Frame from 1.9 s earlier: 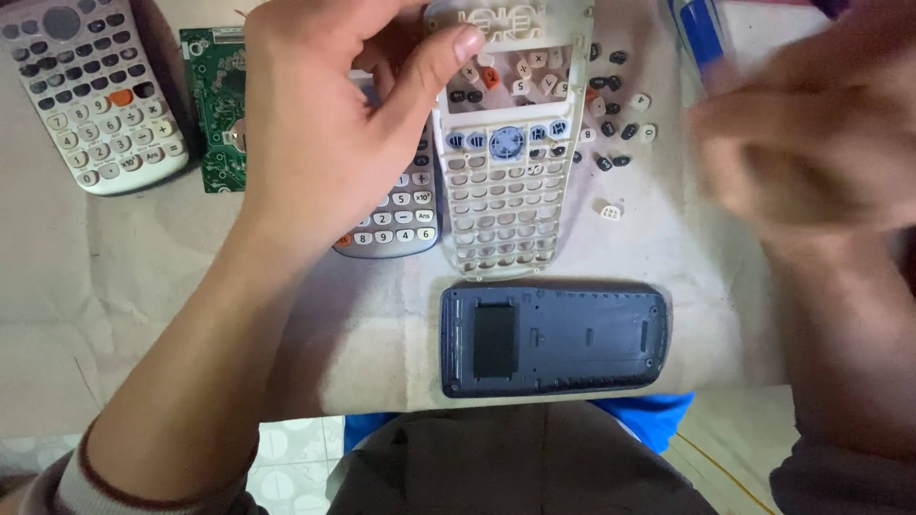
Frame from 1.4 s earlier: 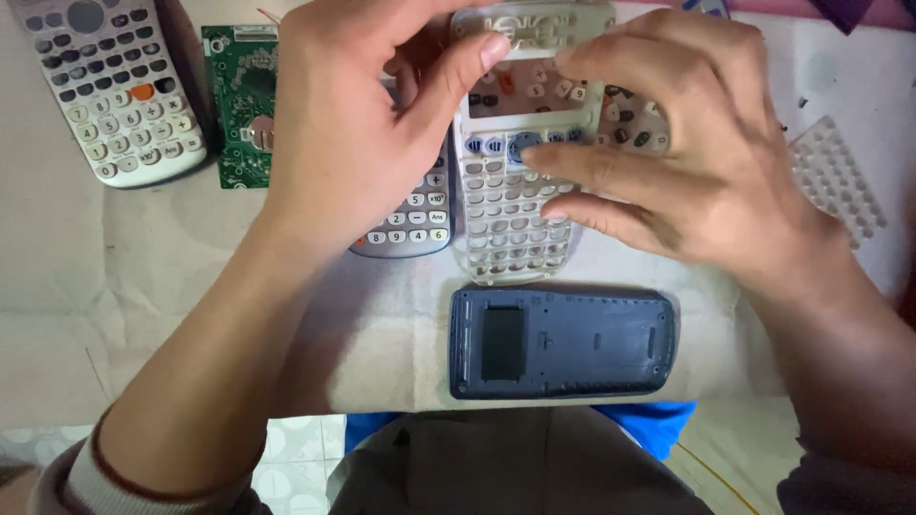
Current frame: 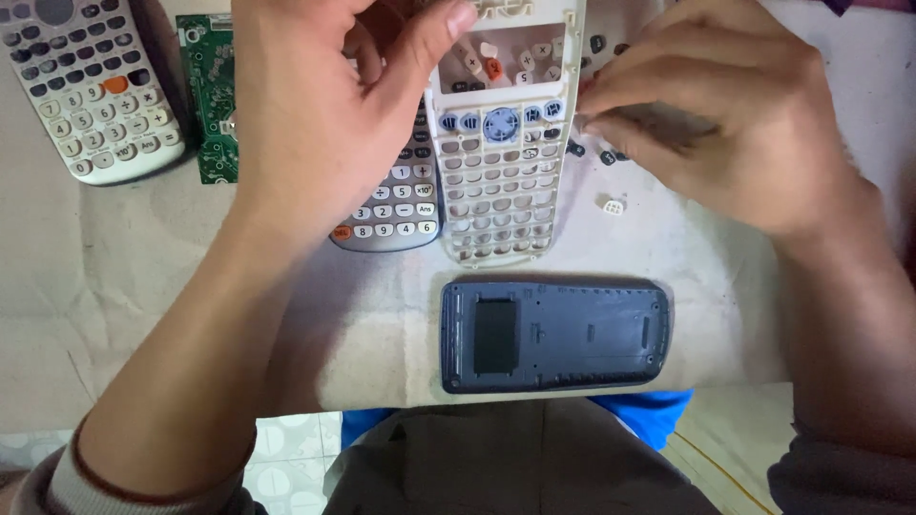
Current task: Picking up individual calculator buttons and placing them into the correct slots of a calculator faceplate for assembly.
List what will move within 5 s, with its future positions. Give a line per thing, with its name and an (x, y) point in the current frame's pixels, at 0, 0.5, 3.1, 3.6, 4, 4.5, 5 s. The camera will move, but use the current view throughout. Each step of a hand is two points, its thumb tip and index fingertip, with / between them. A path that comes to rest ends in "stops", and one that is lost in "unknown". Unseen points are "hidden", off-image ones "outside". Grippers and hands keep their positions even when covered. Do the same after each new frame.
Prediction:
white calculator faceplate: (502, 123) (499, 121) hidden hidden (484, 95) (566, 154) (608, 117)
small black calculator button: (551, 133) (550, 132) hidden hidden (541, 99) (621, 165) (662, 134)
right hand: (578, 115)/(589, 109) (567, 157)/(584, 152) (535, 180)/(537, 160) (580, 105)/(599, 102) (563, 118)/(579, 107) (632, 72)/(651, 33) (706, 14)/(685, 13)

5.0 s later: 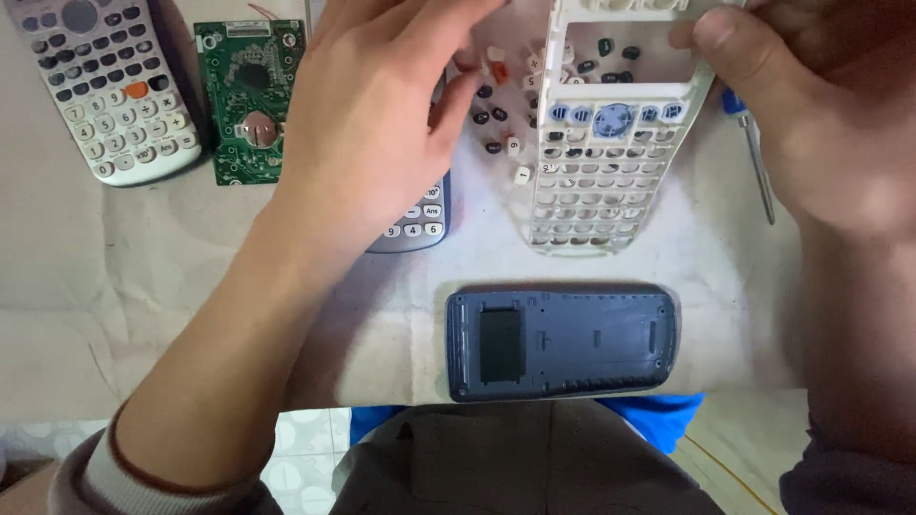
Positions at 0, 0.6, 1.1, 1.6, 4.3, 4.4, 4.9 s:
white calculator faceplate: (613, 119) (608, 122) (606, 127) (605, 128) (517, 123) (519, 125) (549, 156)
small black calculator button: (667, 136) (661, 138) (659, 141) (657, 144) (570, 128) (573, 132) (598, 168)
left hand: (457, 64)/outside (477, 78)/(481, 61) (445, 72)/outside (465, 53)/(489, 17) (445, 8)/(448, 35) (451, 12)/(447, 31) (507, 66)/(474, 98)
right hand: (712, 16)/(691, 15) (701, 22)/(682, 26) (693, 29)/(673, 23) (693, 29)/(680, 15) (692, 42)/(722, 26) (655, 60)/(687, 35) (649, 69)/(670, 25)

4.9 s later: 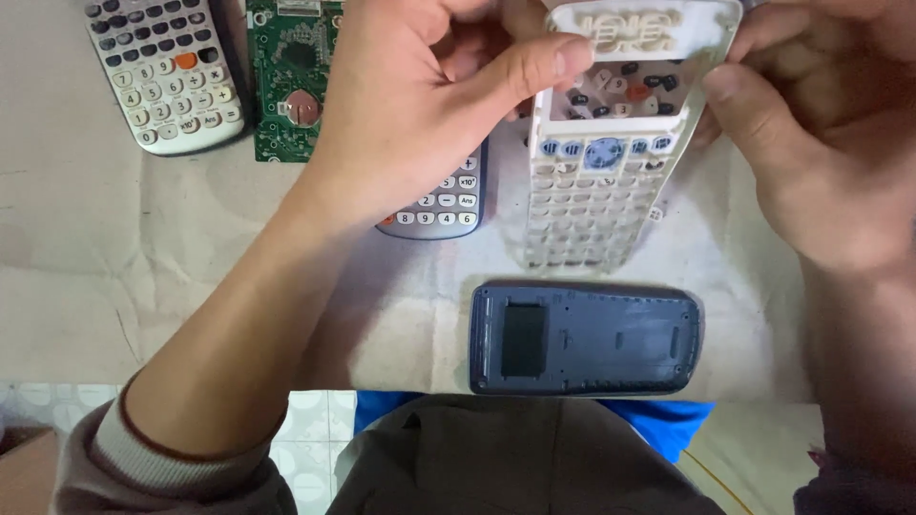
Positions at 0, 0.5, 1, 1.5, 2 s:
white calculator faceplate: (605, 149) (623, 130) (653, 107) (582, 113) hidden
small black calculator button: (655, 164) (674, 148) (703, 126) (640, 128) hidden
left hand: (585, 52)/(544, 83) (532, 28)/(535, 17) (553, 35)/(541, 38) outside/(529, 5) unknown
right hand: (713, 69)/(743, 24) (734, 38)/(742, 38) (780, 20)/(755, 31) (709, 39)/(724, 34) (640, 154)/(639, 108)

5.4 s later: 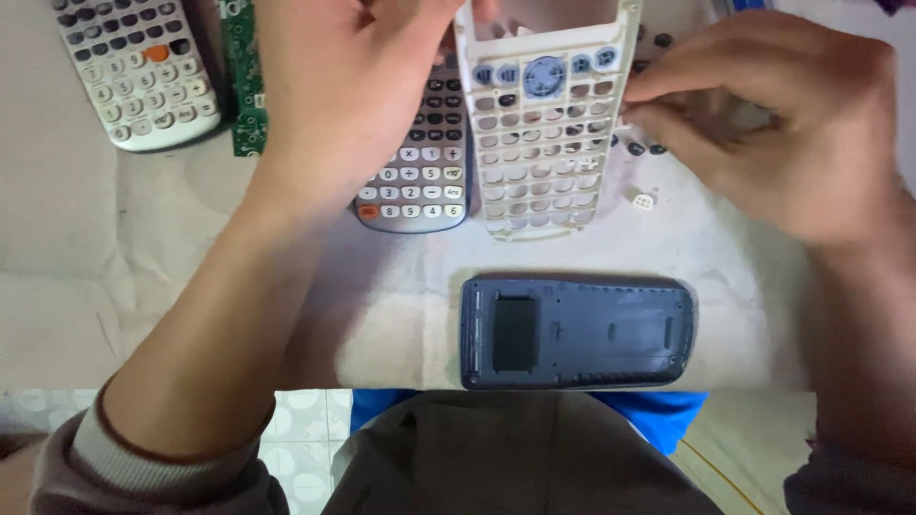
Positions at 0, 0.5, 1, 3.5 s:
white calculator faceplate: hidden (548, 88) (542, 89) (542, 109)
small black calculator button: hidden (604, 94) (598, 97) (596, 129)
right hand: (623, 109)/(635, 88) (697, 42)/(707, 67) (707, 40)/(712, 75) outside

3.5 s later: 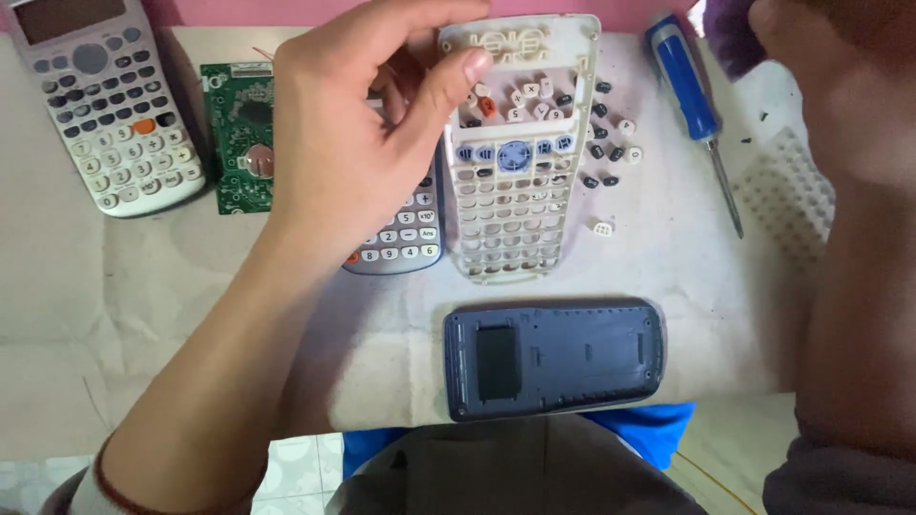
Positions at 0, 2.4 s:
left hand: (479, 58)/(483, 21) (483, 57)/(470, 67)
right hand: (757, 15)/(720, 43) (681, 106)/(692, 72)

